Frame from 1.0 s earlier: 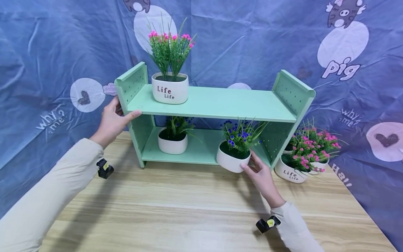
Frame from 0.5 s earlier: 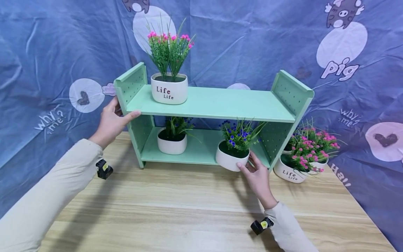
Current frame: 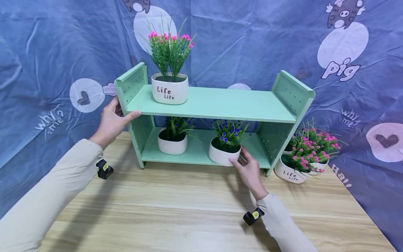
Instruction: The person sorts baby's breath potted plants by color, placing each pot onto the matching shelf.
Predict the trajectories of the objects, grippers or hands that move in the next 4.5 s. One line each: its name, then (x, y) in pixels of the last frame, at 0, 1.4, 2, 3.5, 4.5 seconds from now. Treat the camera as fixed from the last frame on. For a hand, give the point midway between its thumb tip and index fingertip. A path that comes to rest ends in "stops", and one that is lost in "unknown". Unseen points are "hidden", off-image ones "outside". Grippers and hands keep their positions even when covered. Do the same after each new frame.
white pot with blue flowers: (225, 146) (211, 141) stops
right hand: (241, 152) (226, 141) (228, 142) (283, 180) (324, 179)

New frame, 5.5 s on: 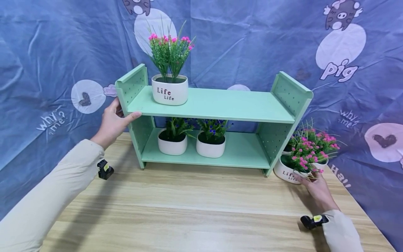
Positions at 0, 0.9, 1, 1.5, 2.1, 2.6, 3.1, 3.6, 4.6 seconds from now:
white pot with pink flowers: (295, 165) (295, 166) (295, 166) (300, 166) (308, 161) (310, 155) (307, 149) (293, 133) (239, 91)
right hand: (310, 170) (309, 171) (309, 171) (315, 171) (323, 168) (327, 162) (320, 156) (301, 139) (252, 97)

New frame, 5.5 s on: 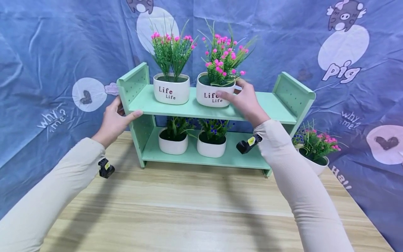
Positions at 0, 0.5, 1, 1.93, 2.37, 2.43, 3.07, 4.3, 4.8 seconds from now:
right hand: (225, 83) (224, 83) (224, 84) (237, 84) (257, 90) (261, 92) (310, 123) (345, 169) (334, 165)

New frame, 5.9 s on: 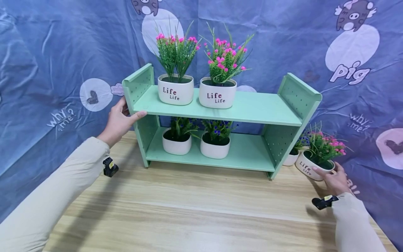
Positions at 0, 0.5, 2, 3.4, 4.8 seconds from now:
white pot with pink flowers: (317, 160) (317, 160) (339, 145) (353, 107) (276, 93)
right hand: (331, 165) (331, 166) (353, 151) (372, 117) (292, 98)

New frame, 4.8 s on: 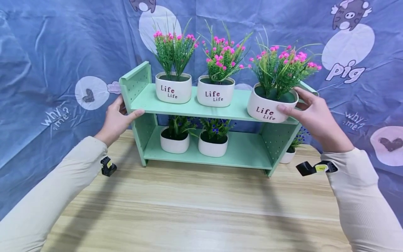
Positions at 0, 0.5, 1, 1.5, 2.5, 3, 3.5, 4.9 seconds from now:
white pot with pink flowers: (275, 92) (271, 90) (268, 89) (266, 86) stops
right hand: (290, 96) (288, 93) (285, 93) (279, 96) (278, 92) (286, 89) (325, 83) (314, 152)

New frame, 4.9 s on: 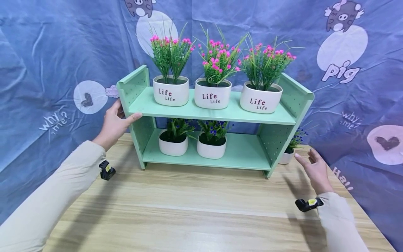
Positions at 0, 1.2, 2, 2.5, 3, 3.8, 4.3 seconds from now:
white pot with blue flowers: (288, 151) (289, 152) (296, 156) (296, 156) (297, 156) (306, 156) (307, 157)
right hand: (312, 152) (296, 155) (306, 160) (302, 159) (302, 160) (314, 161) (315, 162)

